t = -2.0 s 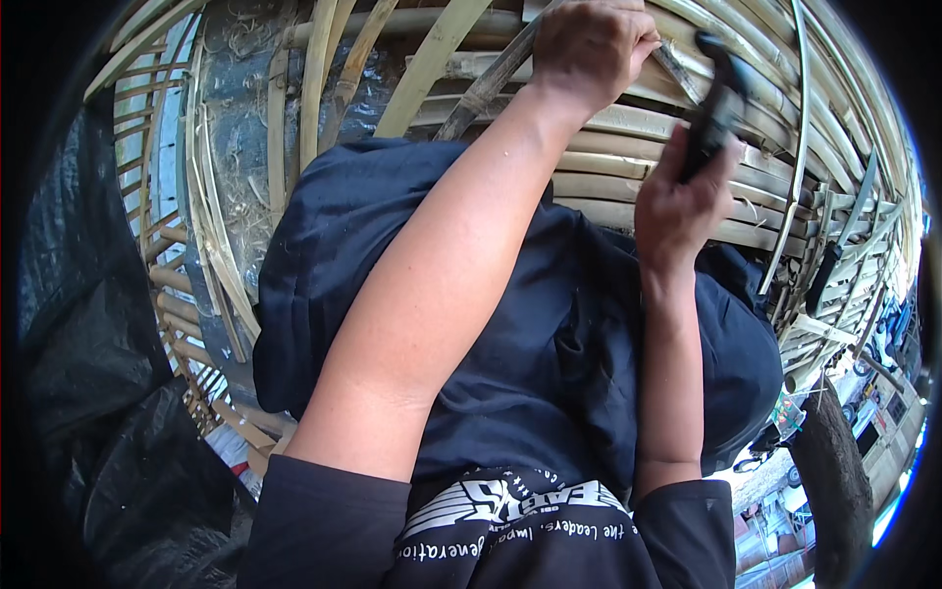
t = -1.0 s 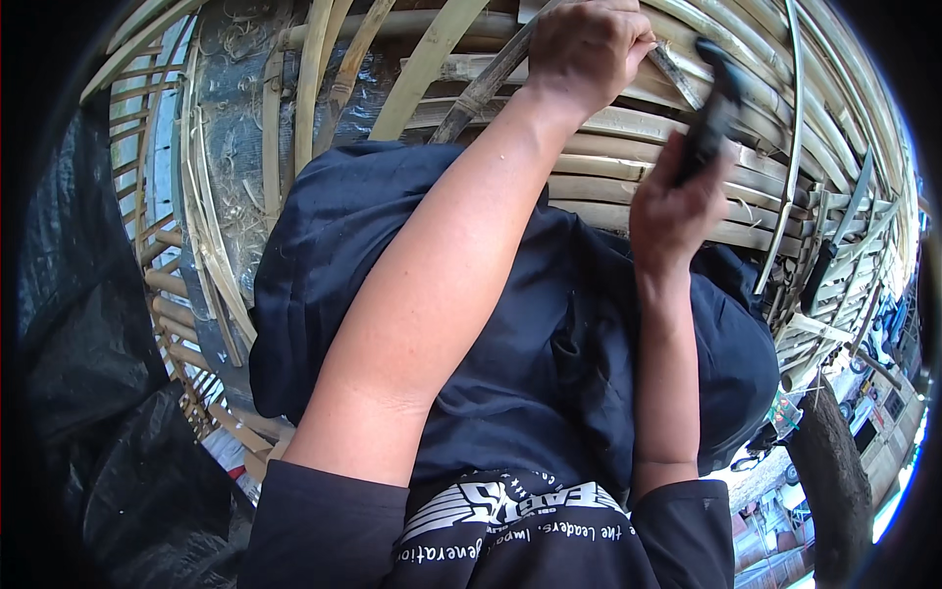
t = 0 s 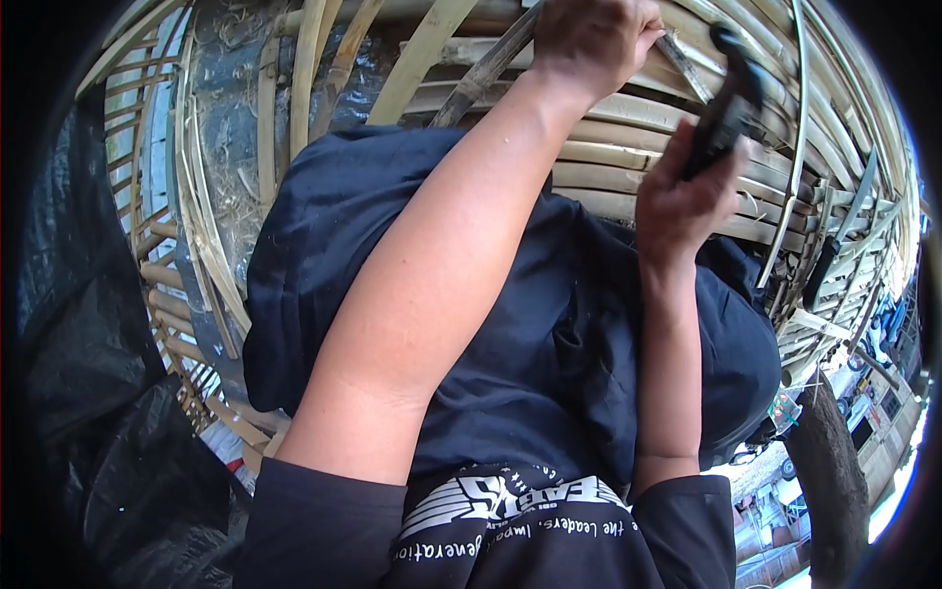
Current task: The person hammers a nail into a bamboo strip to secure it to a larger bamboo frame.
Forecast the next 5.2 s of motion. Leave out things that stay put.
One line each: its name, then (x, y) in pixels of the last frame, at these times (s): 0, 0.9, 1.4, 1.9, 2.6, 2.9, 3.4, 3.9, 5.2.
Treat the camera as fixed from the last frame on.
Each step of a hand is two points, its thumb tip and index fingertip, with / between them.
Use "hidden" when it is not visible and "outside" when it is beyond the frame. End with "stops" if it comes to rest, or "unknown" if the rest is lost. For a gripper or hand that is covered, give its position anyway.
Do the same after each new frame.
black multi-tool claw hammer: (732, 100) (722, 105) (727, 106) (728, 97) (729, 61) (727, 63) (729, 64) (729, 64) (739, 60)
left hand: (662, 29)/(649, 31) (657, 29)/(648, 30) (662, 33)/(653, 34) (658, 30)/(650, 31) (657, 30)/(644, 24) (658, 33)/(646, 25) (656, 35)/(650, 4) (655, 40)/(649, 23) (659, 28)/(647, 20)
right hand: (679, 120)/(713, 112) (677, 124)/(708, 120) (674, 114)/(704, 106) (689, 112)/(712, 118) (680, 60)/(699, 88) (682, 60)/(699, 88) (683, 62)/(698, 86) (682, 60)/(699, 86) (691, 51)/(709, 77)

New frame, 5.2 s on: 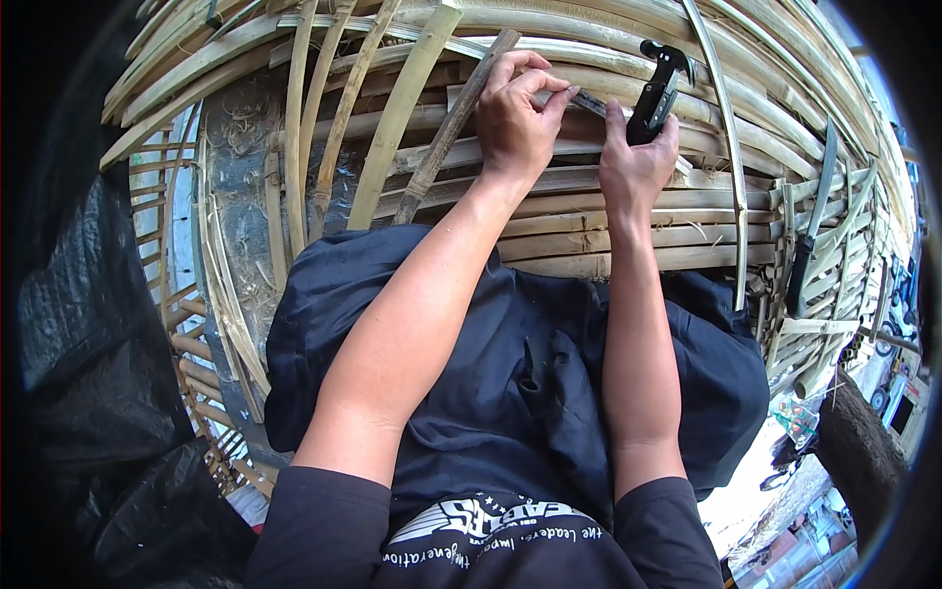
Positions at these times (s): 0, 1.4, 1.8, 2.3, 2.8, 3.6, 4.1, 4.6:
black multi-tool claw hammer: (656, 91) (629, 67) (626, 68) (623, 68) (655, 119) (607, 133) (610, 135) (617, 134)
right hand: (609, 100)/(634, 119) (570, 82)/(609, 103) (566, 83)/(607, 103) (566, 82)/(604, 103) (634, 151)/(652, 151) (588, 169)/(612, 151) (585, 172)/(608, 152) (590, 163)/(615, 149)

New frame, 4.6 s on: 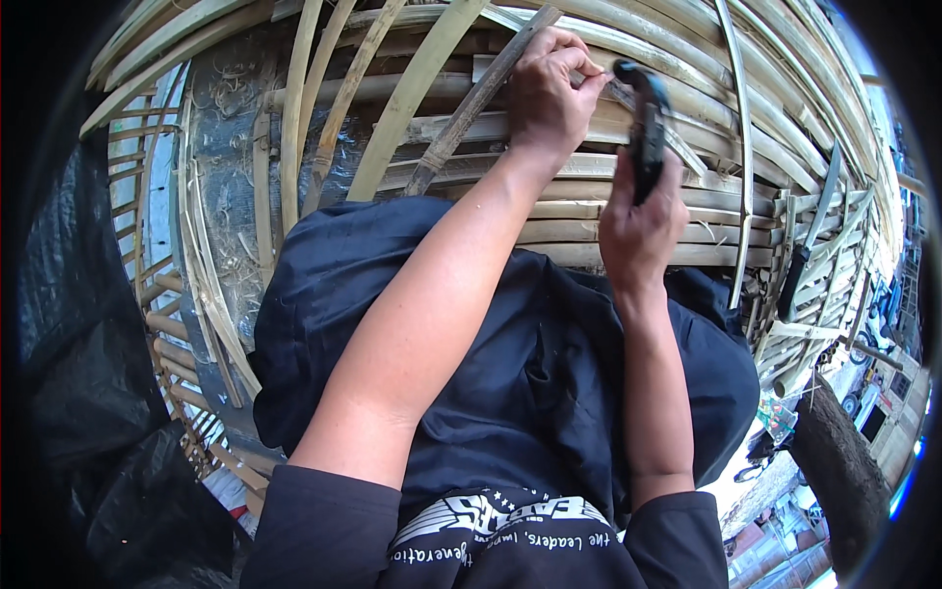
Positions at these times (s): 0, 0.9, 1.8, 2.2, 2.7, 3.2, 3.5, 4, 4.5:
black multi-tool claw hammer: (649, 125) (630, 123) (669, 121) (664, 134) (685, 136) (693, 133) (657, 131) (632, 123) (624, 123)
right hand: (619, 149)/(645, 139) (605, 152)/(628, 138) (626, 146)/(652, 137) (622, 151)/(649, 143) (636, 155)/(667, 148) (633, 151)/(666, 145) (620, 151)/(647, 143) (612, 147)/(638, 135) (600, 153)/(624, 142)

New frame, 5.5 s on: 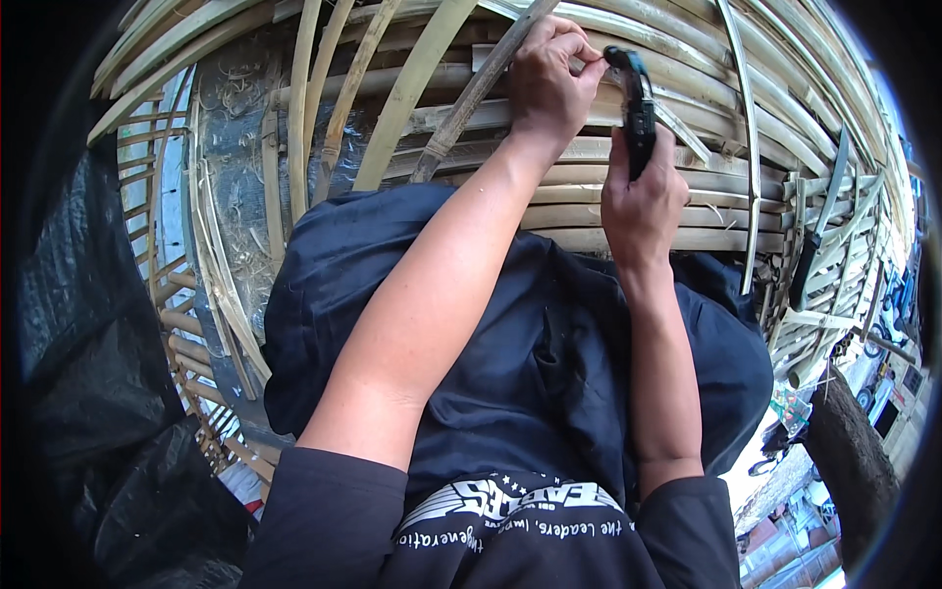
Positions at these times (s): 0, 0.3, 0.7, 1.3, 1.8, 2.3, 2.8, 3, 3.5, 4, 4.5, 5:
black multi-tool claw hammer: (639, 109) (661, 120) (636, 114) (713, 122) (702, 116) (675, 114) (672, 116) (706, 118) (698, 116) (668, 111) (639, 110) (638, 114)
right hand: (615, 134)/(637, 123) (626, 135)/(656, 129) (613, 137)/(638, 129) (651, 136)/(683, 133) (640, 133)/(671, 132) (632, 131)/(661, 123) (630, 135)/(660, 124) (644, 135)/(669, 133) (639, 133)/(665, 131) (627, 132)/(656, 133) stops

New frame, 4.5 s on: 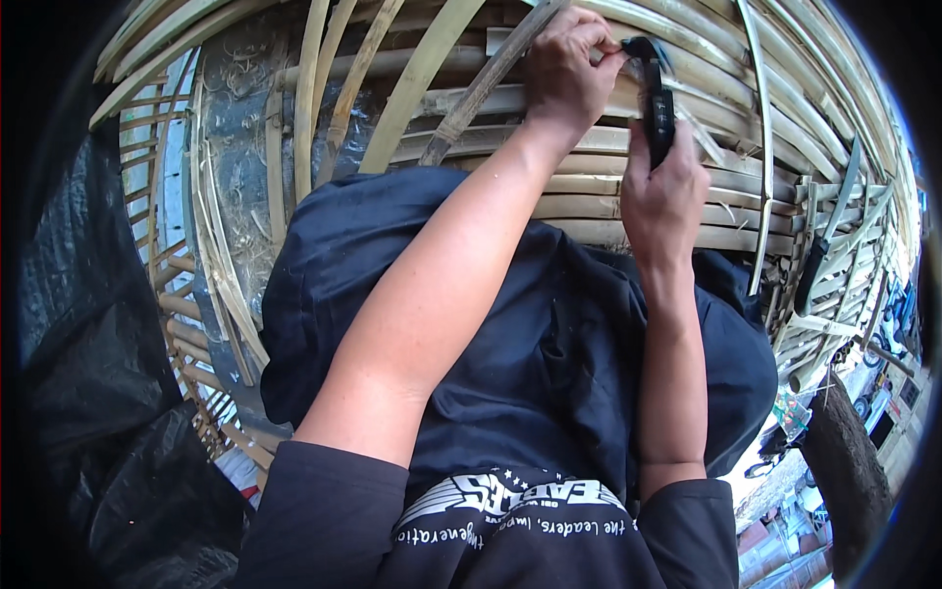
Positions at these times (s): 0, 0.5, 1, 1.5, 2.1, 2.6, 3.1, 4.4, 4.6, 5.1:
black multi-tool claw hammer: (656, 99) (656, 102) (686, 98) (675, 99) (678, 100) (668, 102) (676, 107) (721, 110) (708, 113) (702, 106)
right hand: (639, 119)/(663, 118) (644, 120)/(669, 119) (655, 119)/(674, 122) (643, 119)/(662, 129) (645, 122)/(666, 124) (640, 125)/(666, 124) (642, 126)/(666, 133) (661, 120)/(687, 126) stops

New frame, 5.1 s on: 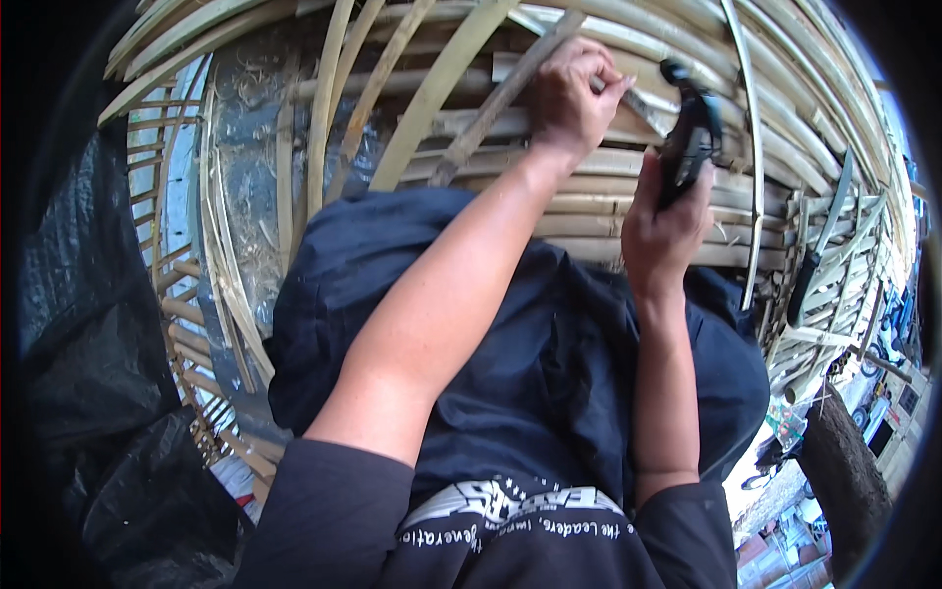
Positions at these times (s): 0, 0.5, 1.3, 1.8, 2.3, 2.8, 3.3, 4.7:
black multi-tool claw hammer: (689, 133) (668, 132) (658, 136) (660, 135) (643, 138) (648, 137) (644, 135) (712, 149)
right hand: (647, 152)/(669, 153) (632, 151)/(651, 155) (632, 154)/(656, 157) (629, 156)/(649, 155) (629, 159)/(653, 156) (624, 166)/(645, 164) (628, 159)/(652, 157) (646, 152)/(662, 156)

